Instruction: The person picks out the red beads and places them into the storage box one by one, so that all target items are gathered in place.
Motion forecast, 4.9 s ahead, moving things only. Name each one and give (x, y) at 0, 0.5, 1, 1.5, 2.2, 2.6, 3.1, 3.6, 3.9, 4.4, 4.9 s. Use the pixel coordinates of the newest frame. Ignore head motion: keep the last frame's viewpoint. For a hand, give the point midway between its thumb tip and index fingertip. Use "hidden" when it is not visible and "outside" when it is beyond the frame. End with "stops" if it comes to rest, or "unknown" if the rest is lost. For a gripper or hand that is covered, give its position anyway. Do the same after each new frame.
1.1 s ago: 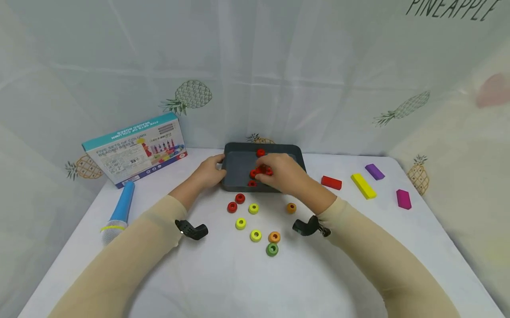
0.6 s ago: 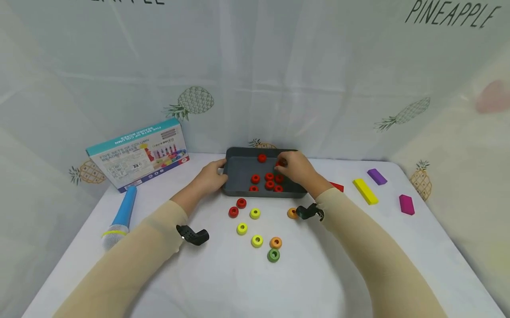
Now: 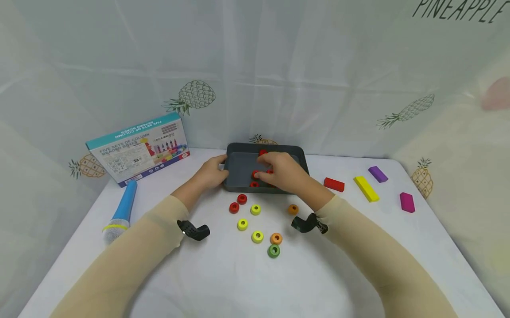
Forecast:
red bead: (234, 208) (234, 208) (234, 208) (252, 181) (264, 166) (264, 166) (265, 166) (265, 166) (265, 166) (265, 166) hidden
red bead: (241, 199) (241, 199) (241, 199) (241, 199) (241, 199) (241, 199) (241, 199) (244, 200) (243, 201) (244, 188) (245, 168)
right hand: (257, 171) (230, 209) (231, 211) (249, 183) (265, 163) (258, 173) (242, 203) (242, 202) (241, 204) (242, 192) (243, 170)

